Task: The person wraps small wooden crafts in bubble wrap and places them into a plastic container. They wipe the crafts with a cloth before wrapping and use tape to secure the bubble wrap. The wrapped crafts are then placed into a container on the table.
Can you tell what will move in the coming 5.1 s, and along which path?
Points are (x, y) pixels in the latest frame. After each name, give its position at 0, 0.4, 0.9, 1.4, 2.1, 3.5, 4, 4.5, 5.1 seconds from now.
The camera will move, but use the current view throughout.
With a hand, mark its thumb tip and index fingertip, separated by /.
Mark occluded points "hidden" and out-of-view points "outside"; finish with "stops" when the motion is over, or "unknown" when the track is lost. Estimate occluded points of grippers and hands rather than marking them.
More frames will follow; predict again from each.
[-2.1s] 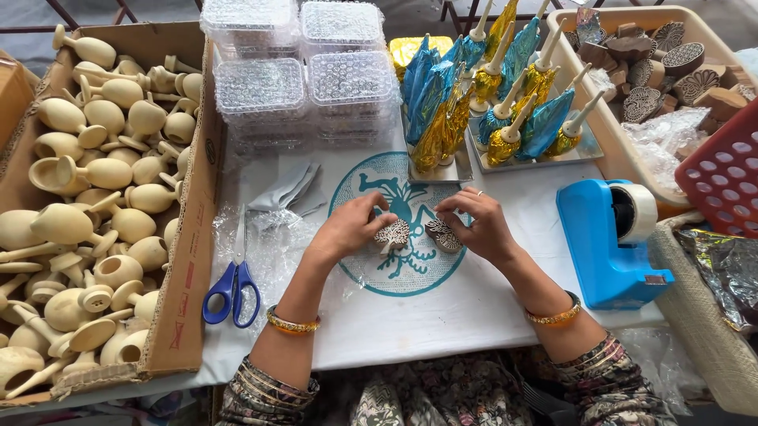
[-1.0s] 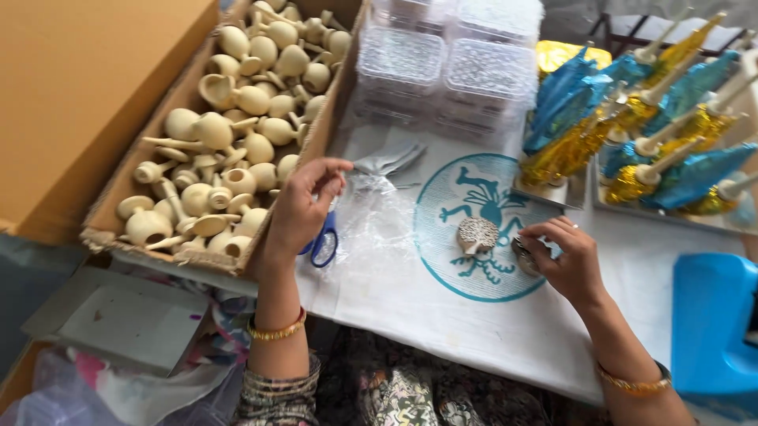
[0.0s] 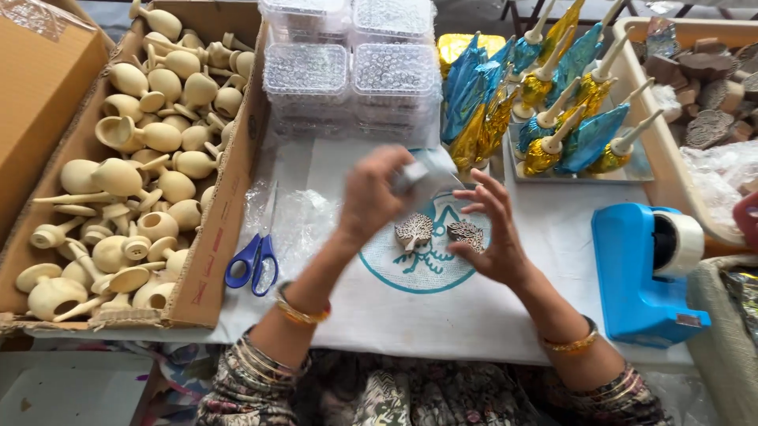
light grey cloth: (424, 175) (515, 190) (407, 199) (431, 219) (430, 209) (424, 209) (437, 209) (431, 221) (527, 215)
left hand: (424, 187)/(413, 171) (421, 227)/(419, 168) (420, 262)/(412, 170) (414, 261)/(408, 164) (416, 261)/(411, 167) (414, 259)/(411, 165) (417, 261)/(419, 167) (419, 256)/(414, 166) (463, 258)/(465, 203)
right hand: (444, 237)/(463, 191) (496, 212)/(495, 188) (424, 218)/(402, 196) (415, 249)/(400, 235) (406, 243)/(401, 235) (410, 242)/(403, 223) (413, 240)/(402, 224) (427, 253)/(420, 220) (520, 243)/(518, 215)

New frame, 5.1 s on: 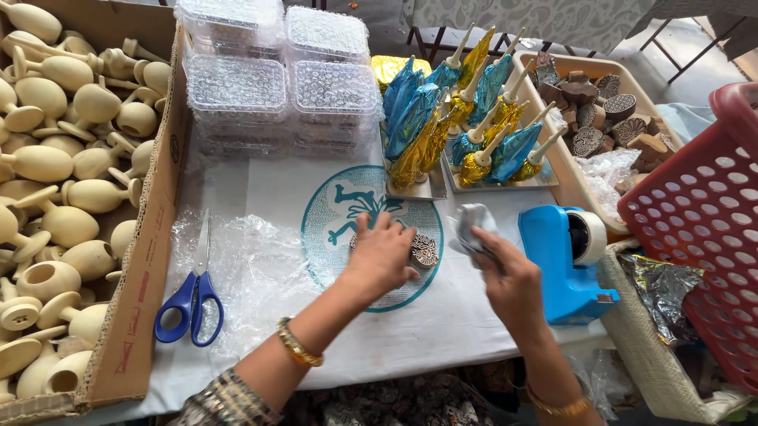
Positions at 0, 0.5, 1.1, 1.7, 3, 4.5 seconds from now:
light grey cloth: (473, 227) (444, 242) (439, 245) (443, 242) (444, 242) (456, 224)
left hand: (421, 274)/(417, 220) (426, 259)/(428, 200) (428, 274)/(430, 201) (431, 273)/(430, 202) (432, 279)/(433, 202) (449, 256)/(437, 211)
right hand: (476, 255)/(472, 229) (433, 266)/(422, 252) (433, 266)/(423, 245) (436, 272)/(423, 259) (437, 275)/(424, 261) (448, 256)/(465, 223)

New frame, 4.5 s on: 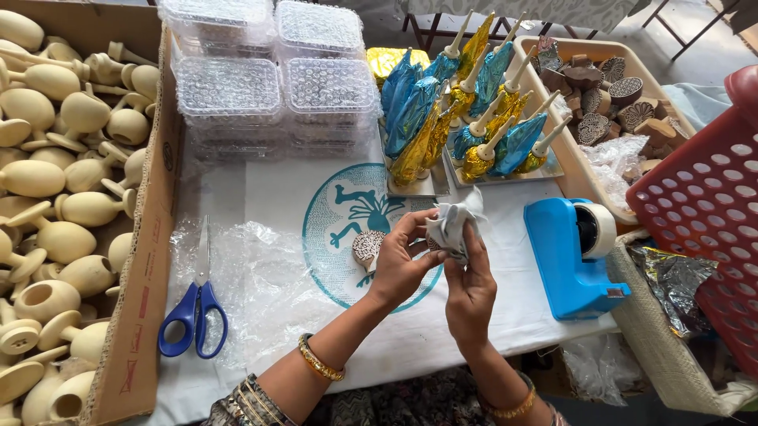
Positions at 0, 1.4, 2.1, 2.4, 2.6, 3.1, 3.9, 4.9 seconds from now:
light grey cloth: (457, 224) (394, 192) (398, 209) (402, 203) (413, 194) (413, 186) (407, 178) (378, 199)
peacock-shaped carved wooden stamp: (432, 240) (372, 199) (383, 207) (388, 210) (391, 212) (389, 207) (394, 215) hidden
left hand: (451, 257)/(438, 210) (396, 203)/(380, 171) (399, 218)/(389, 173) (406, 217)/(398, 196) (407, 216)/(389, 191) (387, 205)/(391, 189) (402, 218)/(403, 205) (360, 197)/(368, 183)
right hand: (450, 257)/(467, 223) (401, 213)/(398, 189) (400, 216)/(397, 198) (406, 207)/(406, 194) (414, 202)/(415, 189) (416, 198)/(410, 181) (412, 194)/(397, 178) (380, 226)/(371, 202)

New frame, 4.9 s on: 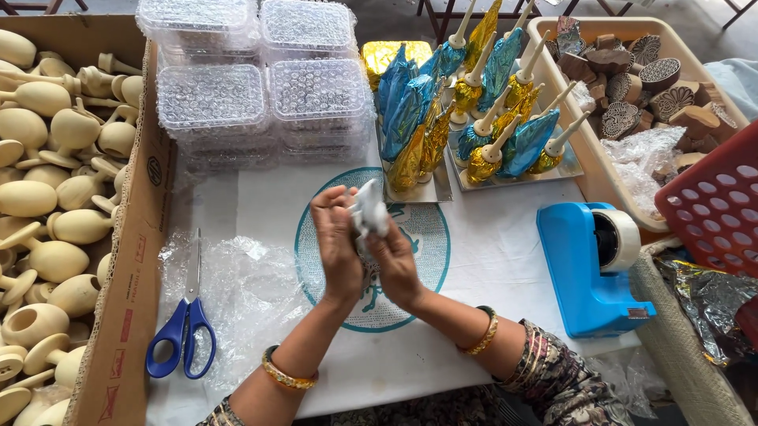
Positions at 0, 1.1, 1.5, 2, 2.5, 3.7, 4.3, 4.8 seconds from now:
light grey cloth: (370, 208) (396, 200) (399, 198) (386, 205) (364, 213) (361, 220) (403, 191) (386, 200)
peacock-shaped carved wooden stamp: hidden (384, 225) (382, 227) hidden hidden hidden (374, 211) (357, 212)
left hand: (343, 212)/(354, 194) (384, 231)/(381, 216) (394, 240)/(387, 210) (357, 226)/(373, 227) (351, 216)/(356, 214) (338, 214)/(353, 208) (377, 222)/(367, 190) (361, 218)/(363, 196)
right hand: (372, 238)/(363, 211) (389, 230)/(376, 191) (404, 218)/(378, 192) (385, 225)/(373, 193) (365, 231)/(362, 196) (363, 246)/(367, 207) (405, 206)/(383, 182) (400, 213)/(379, 198)

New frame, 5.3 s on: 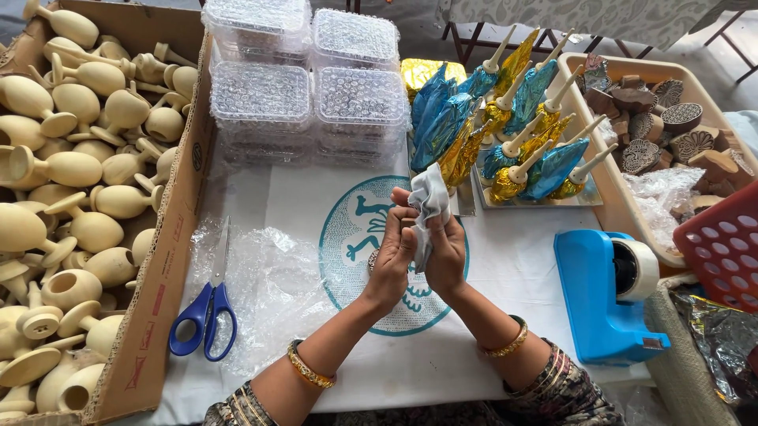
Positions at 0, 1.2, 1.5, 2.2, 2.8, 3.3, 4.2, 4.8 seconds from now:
light grey cloth: (429, 204) (405, 220) (414, 209) (427, 208) (437, 205) (442, 199) (419, 198) (411, 240)
tree-shaped carved wooden stamp: (374, 262) (374, 262) (374, 262) (374, 262) (374, 262) (374, 262) (374, 262) (401, 270)
peacock-shaped carved wooden stamp: hidden hidden (402, 243) (406, 228) (411, 210) (410, 221) (396, 223) (430, 241)
left hand: (402, 229)/(417, 217) (385, 224)/(394, 221) (391, 229)/(403, 226) (407, 222)/(406, 189) (409, 217)/(404, 191) (411, 217)/(402, 196) (416, 232)/(409, 190) (405, 295)/(385, 241)
right hand: (434, 215)/(410, 197) (406, 231)/(405, 196) (416, 229)/(401, 217) (431, 223)/(416, 210) (434, 228)/(421, 219) (446, 211)/(422, 198) (417, 217)/(413, 193) (423, 256)/(413, 231)

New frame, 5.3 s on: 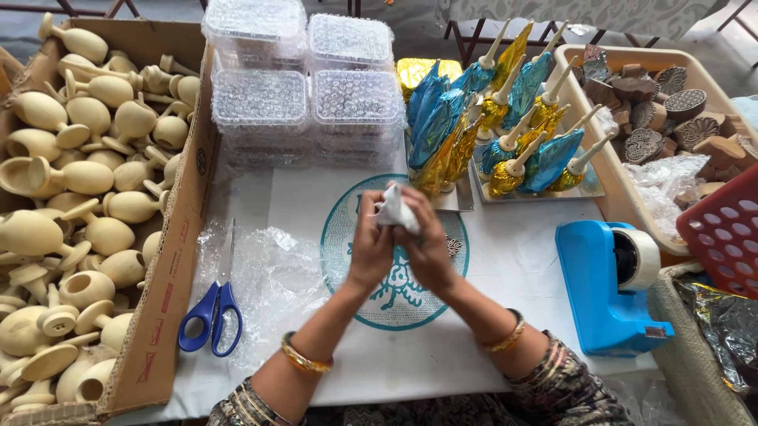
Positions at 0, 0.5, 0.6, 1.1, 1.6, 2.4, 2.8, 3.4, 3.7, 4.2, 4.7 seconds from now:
light grey cloth: (396, 209) (420, 198) (412, 209) (424, 223) (419, 217) (426, 219) (429, 214) (438, 205) (428, 215) (409, 219) (432, 203)
tree-shaped carved wooden stamp: (395, 244) (399, 225) (381, 216) (402, 217) (398, 211) (407, 200) (406, 217) (411, 222) (396, 211) (388, 213) (404, 224)
left hand: (407, 219)/(393, 205) (414, 226)/(404, 200) (405, 217)/(383, 190) (405, 224)/(402, 207) (405, 216)/(411, 194) (409, 215)/(411, 198) (420, 226)/(418, 199) (416, 237)/(422, 205) (410, 220)/(403, 194) (402, 214)/(399, 185) (414, 229)/(404, 193)
right hand: (399, 221)/(398, 195) (430, 204)/(402, 187) (415, 219)/(396, 196) (407, 227)/(411, 207) (415, 224)/(409, 198) (418, 227)/(414, 204) (429, 220)/(418, 207) (437, 208)/(425, 195) (425, 216)/(417, 197) (409, 225)/(400, 200) (432, 213)/(416, 196)

